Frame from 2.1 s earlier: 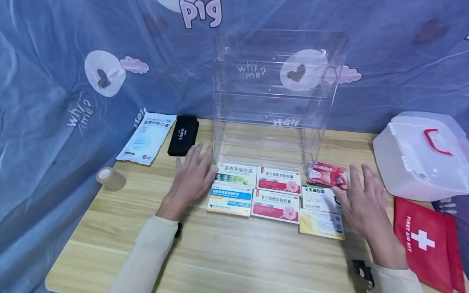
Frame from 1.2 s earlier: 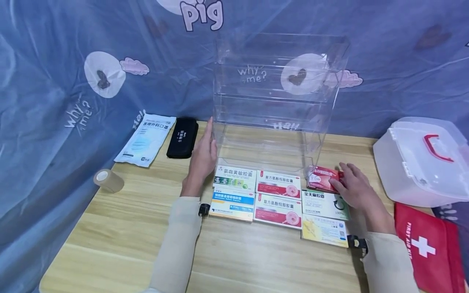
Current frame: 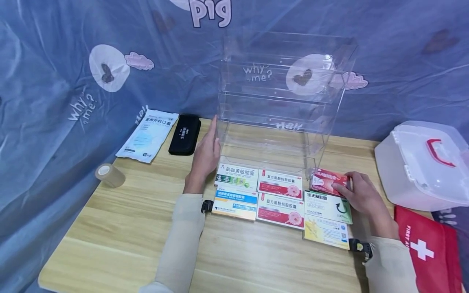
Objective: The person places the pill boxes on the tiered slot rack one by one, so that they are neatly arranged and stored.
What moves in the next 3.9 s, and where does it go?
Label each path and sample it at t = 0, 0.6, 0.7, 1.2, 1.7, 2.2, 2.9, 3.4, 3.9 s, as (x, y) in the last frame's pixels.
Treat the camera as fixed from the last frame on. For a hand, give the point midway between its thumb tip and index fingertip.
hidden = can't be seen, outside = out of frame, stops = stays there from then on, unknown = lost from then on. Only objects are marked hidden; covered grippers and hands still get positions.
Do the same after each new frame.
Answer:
red pill box: (328, 181) (329, 182) (330, 182) (331, 182) (336, 182) (347, 173) (348, 159) (345, 147) (322, 102)
right hand: (349, 179) (349, 180) (349, 181) (349, 181) (358, 178) (372, 172) (381, 159) (378, 145) (356, 94)

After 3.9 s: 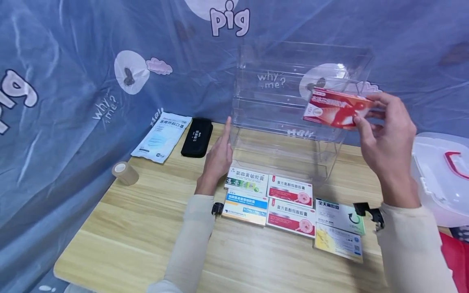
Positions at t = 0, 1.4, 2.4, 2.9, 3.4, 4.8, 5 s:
red pill box: (337, 109) (289, 49) (264, 50) stops
right hand: (370, 103) (316, 35) (289, 41) (291, 44) (288, 45) (321, 73) (334, 89)

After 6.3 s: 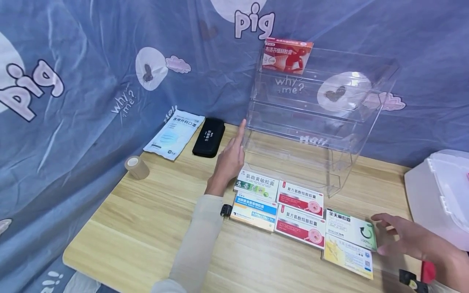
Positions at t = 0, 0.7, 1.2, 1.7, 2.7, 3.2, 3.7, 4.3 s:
white and green pill box with circular arrow: (351, 230) (351, 230) (352, 230) (353, 230) (356, 227) (357, 216) (353, 184) (364, 124)
right hand: (384, 236) (374, 238) (374, 239) (375, 238) (384, 225) (386, 213) (385, 182) (400, 122)

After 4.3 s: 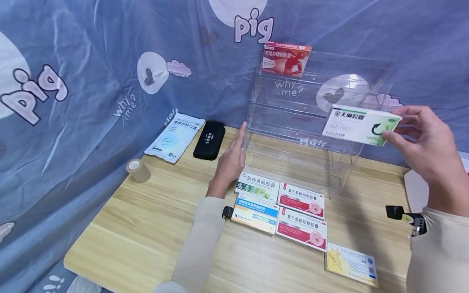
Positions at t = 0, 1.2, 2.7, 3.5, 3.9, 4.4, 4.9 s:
white and green pill box with circular arrow: (362, 125) (371, 45) (334, 67) stops
right hand: (398, 123) (414, 36) (373, 58) (377, 62) (383, 77) (366, 128) (346, 181)

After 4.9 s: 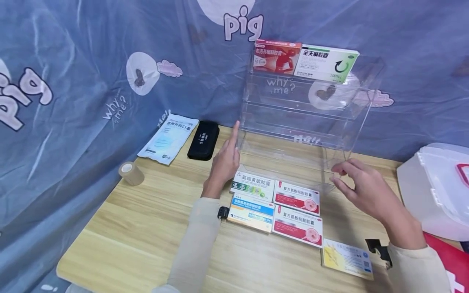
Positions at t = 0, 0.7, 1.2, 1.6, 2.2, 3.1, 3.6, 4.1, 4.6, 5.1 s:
white and red pill box: (298, 225) (298, 225) (298, 225) (297, 226) (298, 226) (299, 233) (301, 221) (304, 192) (323, 137) (331, 83)
right hand: (339, 178) (326, 223) (323, 227) (319, 227) (318, 231) (318, 233) (327, 218) (333, 189) (355, 140) (363, 85)

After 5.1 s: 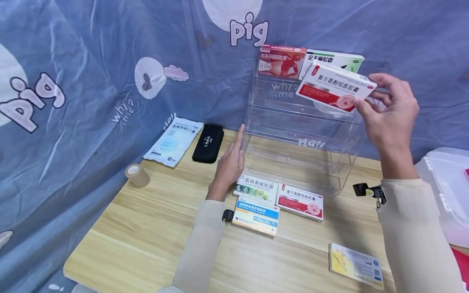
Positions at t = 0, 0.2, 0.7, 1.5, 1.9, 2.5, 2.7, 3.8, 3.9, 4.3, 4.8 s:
white and red pill box: (336, 87) (333, 80) (311, 97) (282, 95) stops
right hand: (368, 89) (363, 82) (339, 91) (312, 84) (310, 85) (314, 89) (318, 96) (343, 150) (340, 158) (337, 175) (320, 194)

